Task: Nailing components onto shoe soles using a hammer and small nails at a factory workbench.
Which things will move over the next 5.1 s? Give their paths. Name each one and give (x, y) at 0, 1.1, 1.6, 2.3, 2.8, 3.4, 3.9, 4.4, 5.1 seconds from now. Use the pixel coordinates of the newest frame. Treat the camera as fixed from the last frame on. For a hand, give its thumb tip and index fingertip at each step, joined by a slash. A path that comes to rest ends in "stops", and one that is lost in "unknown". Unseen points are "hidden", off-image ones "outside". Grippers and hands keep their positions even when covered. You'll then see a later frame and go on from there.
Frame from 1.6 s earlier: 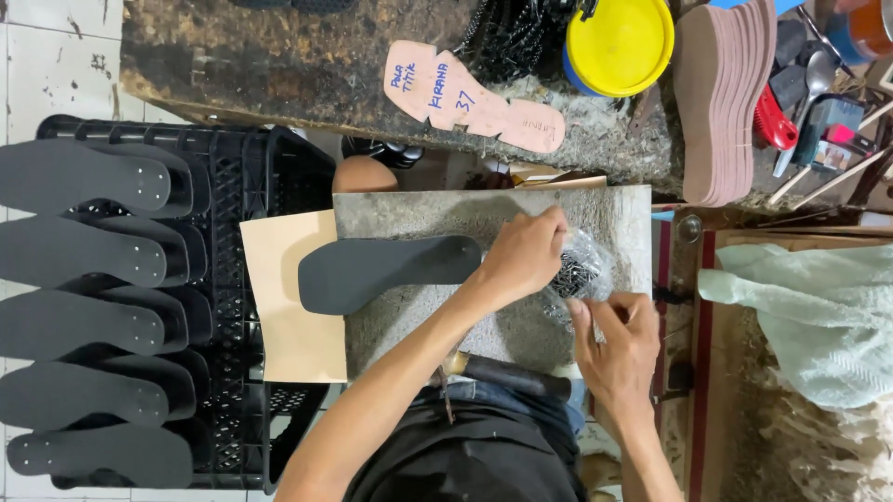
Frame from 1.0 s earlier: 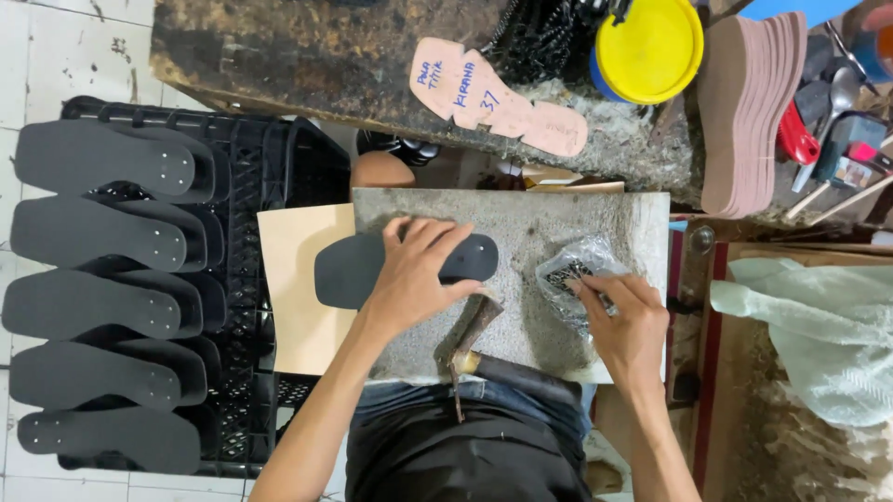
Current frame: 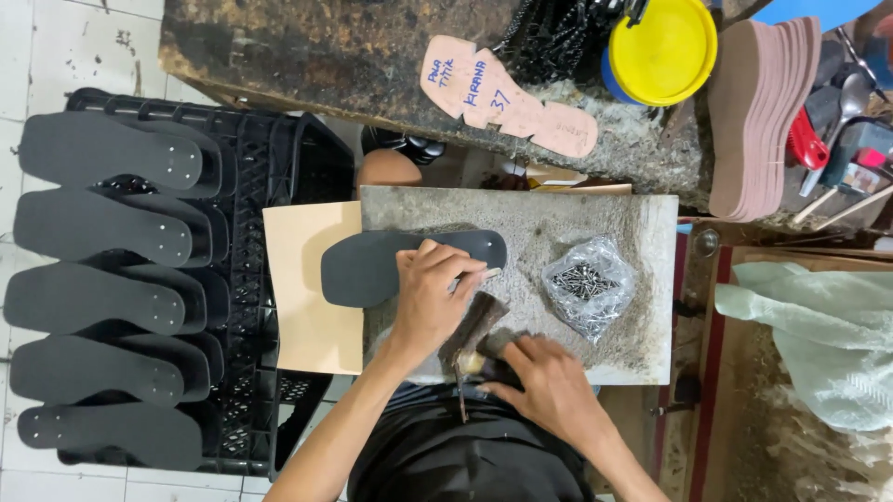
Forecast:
black heeled shoe sole: (405, 261) (400, 257) (402, 258) (404, 274) (400, 269) (407, 260) (418, 268) (421, 276) (420, 267)
hammer with dark handle: (491, 367) (565, 325) (557, 324) (539, 336) (583, 346) (531, 304) (491, 362) stops
small thin metal nail holder: (487, 275) (490, 268) hidden hidden hidden hidden hidden (483, 300) (496, 327)
left hand: (487, 273)/(484, 271) (494, 262)/(497, 270) (494, 267)/(492, 268) (465, 281)/(463, 235) (462, 283)/(463, 232) (460, 283)/(463, 230) (451, 273)/(489, 266) (477, 297)/(485, 279) (498, 334)/(499, 321)
right hand: (485, 387)/(513, 362) (542, 346)/(555, 316) (538, 351)/(546, 361) (525, 345)/(539, 343) (539, 338)/(549, 315) (508, 335)/(516, 310) (533, 339)/(539, 328) (577, 284)/(580, 282) (504, 324)/(504, 339)

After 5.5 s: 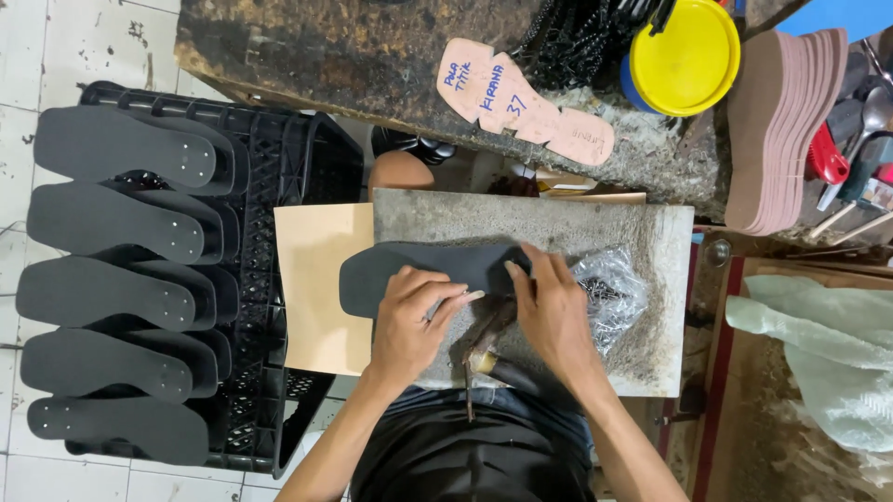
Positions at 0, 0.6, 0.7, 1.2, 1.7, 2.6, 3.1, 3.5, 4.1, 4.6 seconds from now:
black heeled shoe sole: (434, 273) (430, 271) (427, 271) (424, 270) (413, 275) (416, 281) (413, 279) (415, 279) (429, 269) (429, 267)
hammer with dark handle: (502, 371) (502, 371) (502, 371) (500, 366) (552, 319) (581, 320) (644, 368) (595, 348) (502, 373) (502, 373)
small thin metal nail holder: (470, 297) (476, 271) (480, 264) (488, 258) (473, 255) hidden hidden hidden hidden hidden
left hand: (467, 294)/(465, 288) (473, 266)/(472, 269) (478, 259)/(474, 262) (488, 257)/(482, 259) (481, 256)/(478, 262) (482, 308)/(458, 248) (457, 293)/(449, 249) (457, 294)/(453, 250) (454, 291)/(485, 256) (465, 286)/(472, 264)
right hand: (513, 267)/(523, 247) (515, 263)/(517, 250) (518, 274)/(520, 258) (504, 384)/(525, 367) (532, 342)/(540, 317) (563, 348)/(564, 319) (596, 379)/(600, 371) (557, 363)/(573, 380) (534, 369)/(546, 351) (579, 300)/(583, 295)

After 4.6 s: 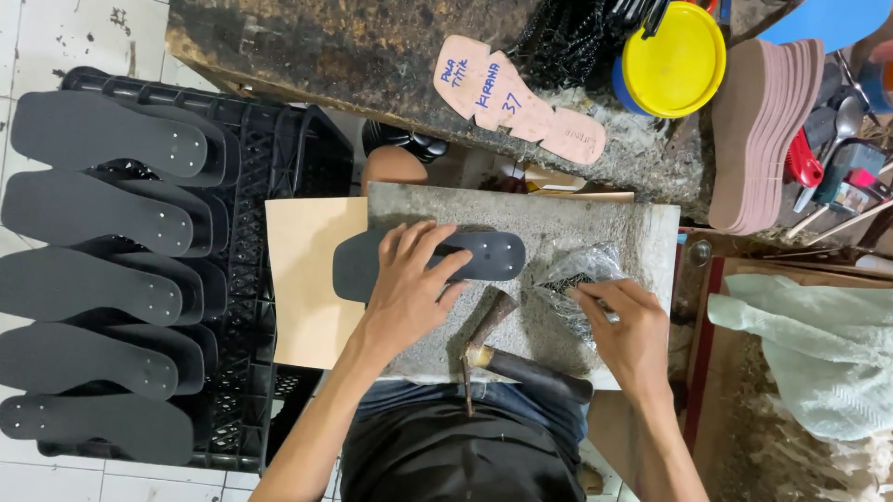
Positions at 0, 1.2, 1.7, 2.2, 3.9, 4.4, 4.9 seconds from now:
hammer with dark handle: (501, 365) (501, 365) (501, 365) (495, 360) (544, 324) (623, 391) (524, 310)
small thin metal nail holder: hidden (517, 318) (515, 327) (484, 282) (480, 271) hidden hidden
left hand: (462, 280)/(469, 259) (516, 315)/(515, 311) (515, 342)/(513, 332) (484, 284)/(480, 279) (478, 275)/(478, 275) (455, 282)/(457, 235) (450, 281)/(457, 237)
right hand: (573, 294)/(577, 290) (541, 334)/(530, 325) (526, 323)/(523, 347) (503, 357)/(509, 345) (527, 352)/(532, 329) (601, 396)/(574, 339) (512, 338)/(522, 320)

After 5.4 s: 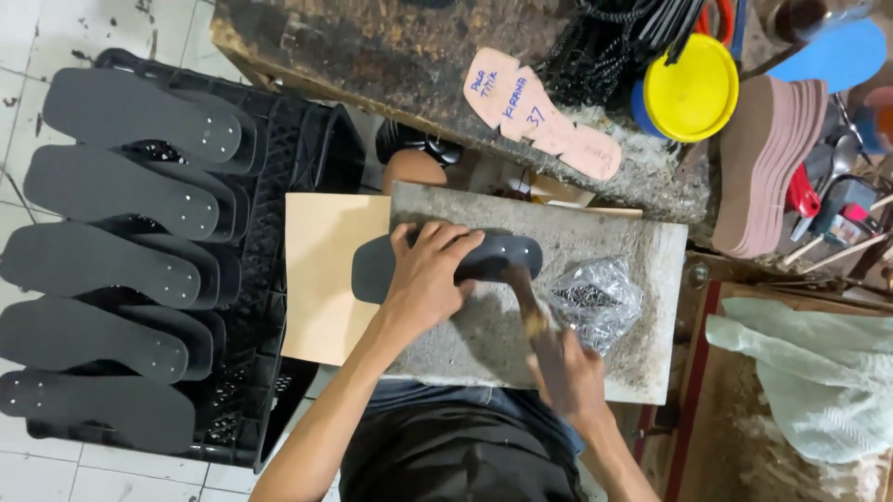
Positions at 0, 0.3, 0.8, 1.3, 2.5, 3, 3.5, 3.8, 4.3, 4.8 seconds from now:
black heeled shoe sole: (444, 264) (441, 256) (494, 317) (459, 271) (89, 396) (87, 364) stops
hammer with dark handle: (541, 342) (501, 351) (493, 348) stops
left hand: (473, 279)/(480, 233) (472, 273)/(491, 245) (502, 331)/(528, 309) (414, 335)/(416, 330) (98, 433)/(90, 432) (231, 380)/(209, 366) (519, 234)/(527, 219) (605, 143)/(605, 125) outside outside
right hand: (532, 352)/(539, 334) (505, 376)/(528, 352) (581, 334)/(578, 275) (459, 371)/(507, 361) (112, 446)/(110, 412) (267, 335)/(255, 313) (621, 144)/(626, 119) outside outside outside

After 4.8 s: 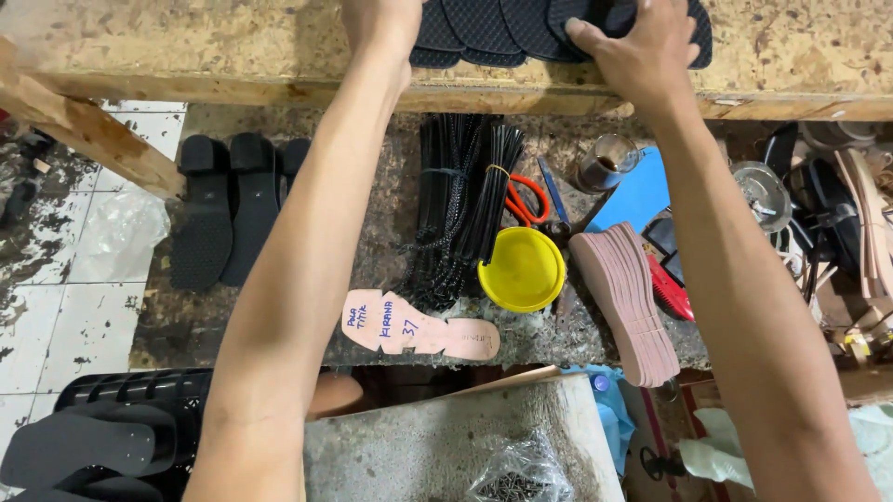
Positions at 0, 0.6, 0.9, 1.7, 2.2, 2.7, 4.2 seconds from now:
bunch of black heeled soles: (516, 28) (513, 28) (528, 26) (435, 192) (296, 318) (297, 316) (273, 369)
left hand: (438, 13)/outside (430, 59)/(411, 32) (489, 25)/outside (451, 274)/(352, 220) (321, 365)/(259, 354) (306, 392)/(268, 381) outside
right hand: (574, 22)/outside (537, 23)/(571, 8) (552, 7)/outside (489, 271)/(544, 212) (346, 355)/(372, 305) (344, 320)/(373, 311) outside

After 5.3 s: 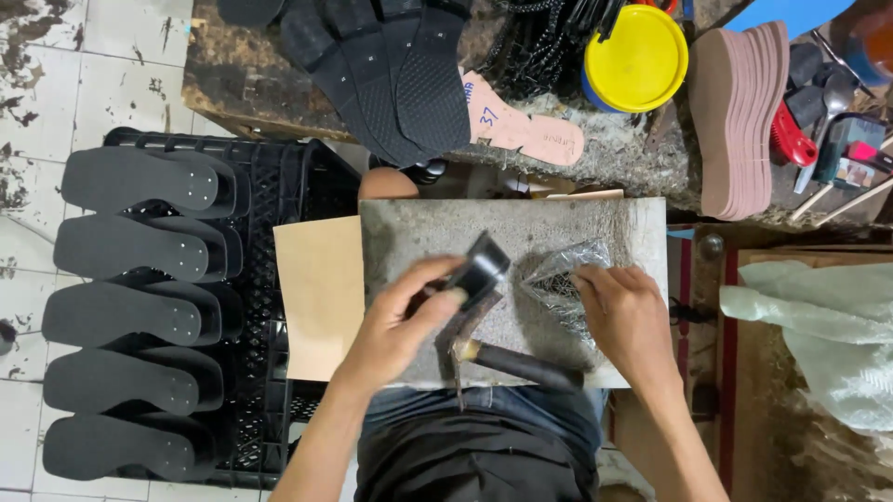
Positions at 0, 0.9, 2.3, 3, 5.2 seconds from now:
hammer with dark handle: (491, 357) (491, 357) (491, 357) (482, 351) (538, 299)
black heeled shoe sole: (444, 297) (394, 263) (409, 255) (404, 253) (405, 261)
small thin metal nail holder: hidden hidden (497, 310) (491, 252) hidden
left hand: (456, 298)/(466, 266) (439, 282)/(479, 276) (499, 319)/(499, 303) (488, 252)/(482, 251) (468, 296)/(468, 245)
right hand: (574, 282)/(575, 274) (562, 291)/(563, 290) (505, 305)/(510, 320) (480, 373)/(494, 343) (533, 326)/(546, 318)

